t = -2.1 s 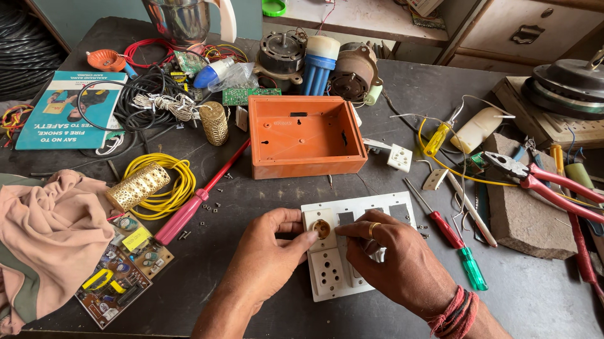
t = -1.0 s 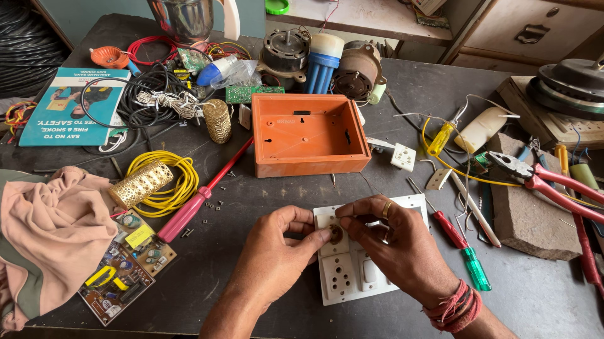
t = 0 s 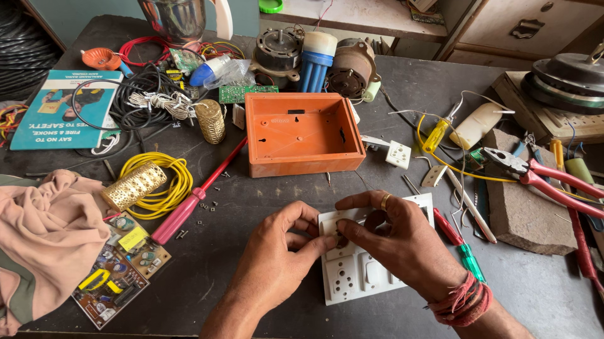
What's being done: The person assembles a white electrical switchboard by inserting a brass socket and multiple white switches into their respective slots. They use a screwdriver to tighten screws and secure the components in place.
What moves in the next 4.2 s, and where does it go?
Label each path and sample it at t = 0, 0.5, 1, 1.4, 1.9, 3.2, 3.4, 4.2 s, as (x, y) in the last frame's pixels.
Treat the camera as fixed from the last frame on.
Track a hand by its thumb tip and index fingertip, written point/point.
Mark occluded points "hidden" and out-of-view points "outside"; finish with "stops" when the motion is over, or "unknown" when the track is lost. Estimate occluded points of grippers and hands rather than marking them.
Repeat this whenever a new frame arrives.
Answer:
white switchboard plate with switches and brass socket: (376, 249) (376, 241) (370, 244) (372, 243) (348, 234) (351, 230) stops
left hand: (333, 241)/(323, 229) (328, 235)/(320, 220) (325, 227)/(317, 224) (325, 226)/(319, 219) (309, 216)/(292, 210) (304, 227)/(289, 196) (306, 227)/(289, 196) (307, 231)/(292, 199)
right hand: (341, 225)/(339, 207) (341, 222)/(338, 201) (338, 225)/(331, 203) (338, 225)/(336, 202) (418, 202)/(422, 199) (328, 248)/(322, 239) (324, 245)/(319, 236) (323, 236)/(330, 230)

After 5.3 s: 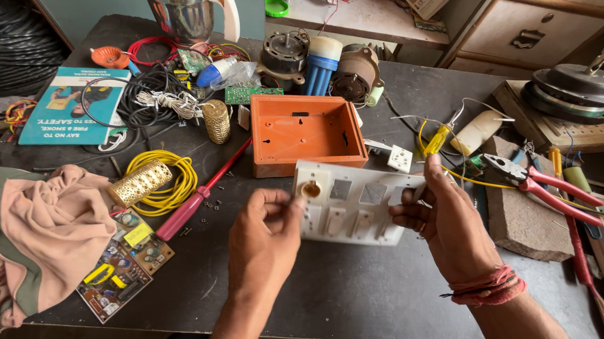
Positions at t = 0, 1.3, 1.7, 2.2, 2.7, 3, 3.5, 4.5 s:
white switchboard plate with switches and brass socket: (357, 203) (327, 225) (327, 226) (327, 227) (335, 243) (348, 265) (350, 266) (346, 263)
left hand: (302, 201)/(286, 202) (261, 204)/(276, 204) (264, 206)/(282, 204) (264, 206)/(282, 201) (283, 210)/(304, 218) (300, 213)/(316, 232) (305, 214)/(320, 226) (301, 210)/(316, 221)
right hand: (439, 159)/(412, 180) (410, 212)/(419, 213) (436, 216)/(437, 215) (409, 218)/(412, 215) (348, 219)/(344, 211) (335, 227)/(334, 220) (331, 227)/(333, 220) (331, 233)/(326, 222)

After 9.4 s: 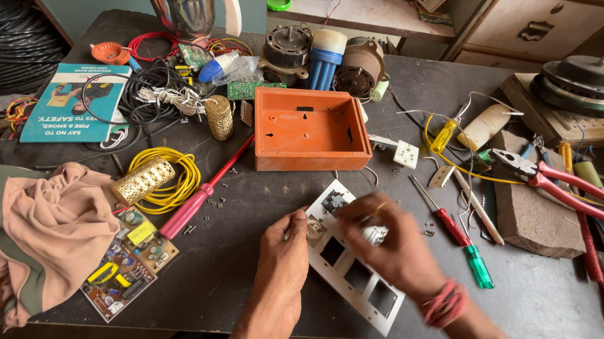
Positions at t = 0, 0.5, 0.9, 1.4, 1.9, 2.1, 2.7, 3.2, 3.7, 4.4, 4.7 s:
white switchboard plate with switches and brass socket: (350, 257) (356, 251) (358, 237) (355, 210) (366, 241) (361, 232) (335, 213) (336, 225) (336, 224) (354, 210) (368, 210)
left hand: (299, 210)/(320, 217) (297, 208)/(312, 209) (293, 207)/(307, 196) (277, 189)/(304, 181) (319, 202)/(314, 198) (325, 200)/(323, 198) (272, 199)/(278, 193) (274, 205)/(277, 202) (274, 204)/(277, 205) (310, 221)/(307, 216) (324, 225)/(323, 219)
right hand: (346, 228)/(341, 215) (424, 239)/(430, 231) (390, 220)/(385, 205) (393, 203)/(407, 187) (403, 186)/(405, 179) (410, 186)/(415, 174) (350, 236)/(355, 223) (412, 214)/(417, 209) (424, 253)/(434, 251) (385, 234)/(381, 220) (344, 254)/(339, 239)

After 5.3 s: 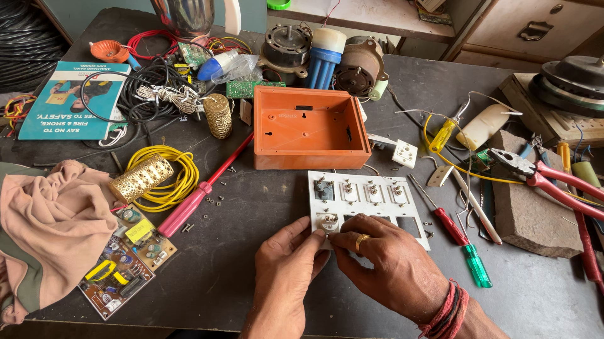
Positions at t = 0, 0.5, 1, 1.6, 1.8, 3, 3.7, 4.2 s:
white switchboard plate with switches and brass socket: (365, 209) (366, 209) (365, 209) (364, 208) (364, 208) (364, 208) (364, 208) (353, 186)
left hand: (321, 227)/(320, 221) (321, 224)/(321, 218) (320, 226)/(318, 219) (318, 224)/(314, 218) (318, 225)/(314, 218) (317, 225)/(315, 219) (317, 225)/(313, 219) (291, 187)/(298, 185)
right hand: (340, 257)/(330, 242) (339, 256)/(332, 240) (332, 255)/(333, 229) (334, 252)/(334, 236) (333, 252)/(331, 235) (332, 252)/(331, 234) (333, 255)/(330, 242) (403, 204)/(395, 185)

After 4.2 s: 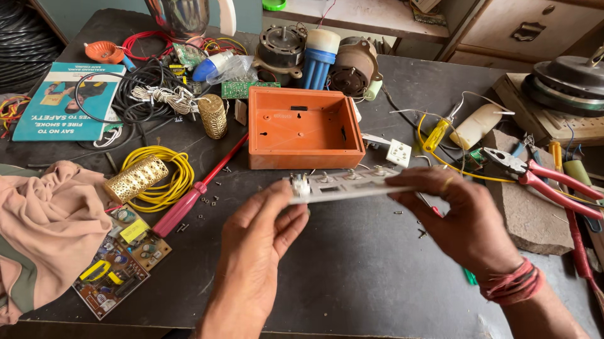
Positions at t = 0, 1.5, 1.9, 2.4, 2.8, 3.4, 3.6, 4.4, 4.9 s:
white switchboard plate with switches and brass socket: (347, 186) (343, 243) (344, 243) (343, 243) (344, 244) (345, 246) stops
narrow white two-pin socket module: (433, 175) (433, 175) (439, 173) (424, 166) (353, 226) (332, 225) stops
left hand: (285, 188)/(293, 186) (314, 230)/(280, 188) (315, 238)/(285, 191) (314, 239)/(286, 192) (311, 240)/(284, 196) (316, 241)/(291, 193) stops
right hand: (397, 204)/(388, 185) (462, 184)/(460, 170) (431, 189)/(426, 175) (418, 177)/(422, 158) (364, 205)/(352, 204) (345, 215)/(337, 204) (349, 210)/(342, 195) (330, 241)/(327, 203) (341, 229)/(333, 195)

